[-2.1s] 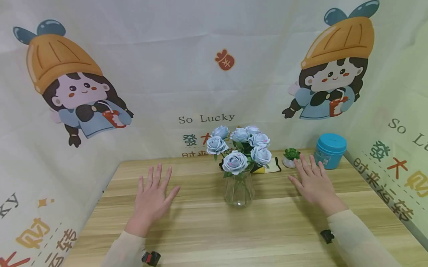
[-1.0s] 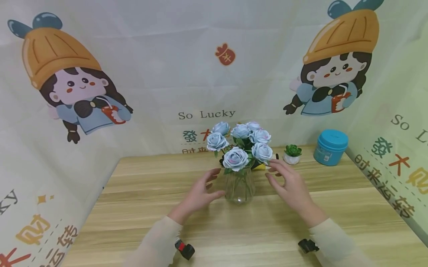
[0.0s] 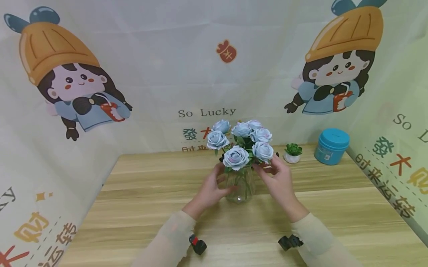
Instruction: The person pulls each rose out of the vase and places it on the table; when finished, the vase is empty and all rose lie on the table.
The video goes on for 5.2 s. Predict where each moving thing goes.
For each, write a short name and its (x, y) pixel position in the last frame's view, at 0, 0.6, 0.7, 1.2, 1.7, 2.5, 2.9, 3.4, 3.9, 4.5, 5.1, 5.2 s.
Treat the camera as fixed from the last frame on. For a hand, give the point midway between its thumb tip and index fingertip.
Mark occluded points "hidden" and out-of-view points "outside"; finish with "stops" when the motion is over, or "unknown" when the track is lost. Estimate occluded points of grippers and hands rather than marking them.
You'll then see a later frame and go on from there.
light blue rose: (263, 151) (263, 152) (263, 152) (266, 145) (277, 136) (302, 124) (325, 120) (332, 125) (320, 131) (311, 146) (326, 161) (330, 162)
right hand: (247, 159) (247, 159) (247, 158) (250, 153) (258, 145) (275, 134) (291, 131) (300, 137) (300, 149) (304, 164) (320, 173) (322, 173)

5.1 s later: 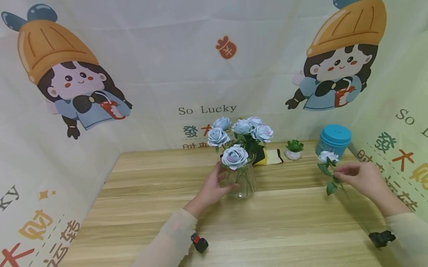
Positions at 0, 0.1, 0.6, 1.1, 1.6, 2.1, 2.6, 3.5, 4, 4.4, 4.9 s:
light blue rose: (328, 158) (331, 159) (342, 168) (343, 172) stops
right hand: (321, 169) (323, 170) (336, 177) (338, 180) (337, 179) (310, 169) (272, 168) (239, 163) (234, 161) stops

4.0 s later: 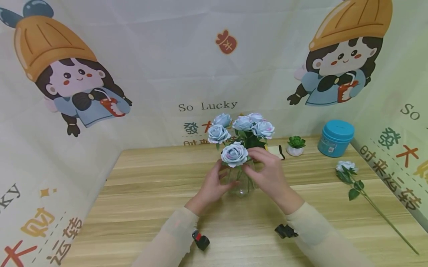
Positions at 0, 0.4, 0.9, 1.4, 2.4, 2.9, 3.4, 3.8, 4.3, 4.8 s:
light blue rose: (234, 154) (231, 153) (235, 152) (243, 146) (275, 126) (323, 103) (327, 106) (312, 121) (315, 141) (319, 156)
right hand: (235, 158) (234, 158) (234, 157) (240, 152) (260, 131) (289, 118) (297, 128) (297, 143) (310, 157) (313, 168)

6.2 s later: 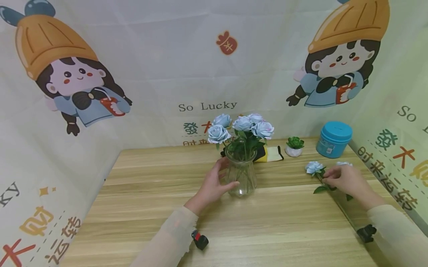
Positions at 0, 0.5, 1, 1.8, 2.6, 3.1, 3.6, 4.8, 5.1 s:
light blue rose: (243, 123) (243, 123) (243, 123) (243, 123) (240, 123) (240, 124) (239, 124) (257, 110) (272, 102)
right hand: (311, 176) (301, 169) (275, 165) (243, 149) (236, 144) (237, 144) (237, 143) (247, 133) (256, 127)

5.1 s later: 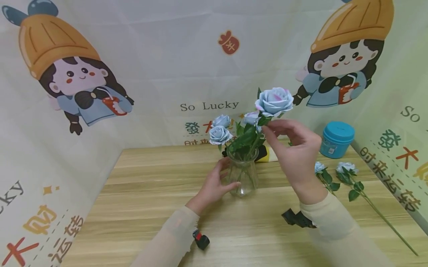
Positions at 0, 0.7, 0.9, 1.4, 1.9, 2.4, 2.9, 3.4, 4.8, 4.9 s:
light blue rose: (274, 102) (313, 93) (311, 100) (301, 123) (295, 154) (294, 167) stops
right hand: (258, 127) (286, 124) (292, 130) (294, 149) (293, 174) (292, 179) (293, 181) (294, 178) (250, 145) (250, 144)

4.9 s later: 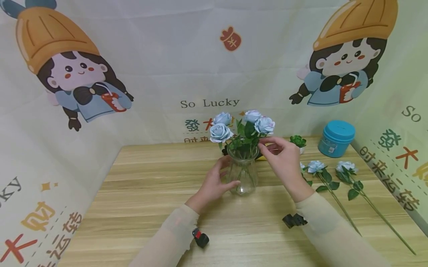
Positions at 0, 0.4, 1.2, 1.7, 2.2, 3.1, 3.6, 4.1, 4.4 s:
light blue rose: (265, 125) (265, 125) (263, 124) (263, 119) (269, 110) (314, 88) (333, 87) (296, 121) (283, 142)
right hand: (251, 142) (250, 140) (249, 138) (250, 134) (255, 128) (285, 111) (302, 113) (285, 140) (278, 159)

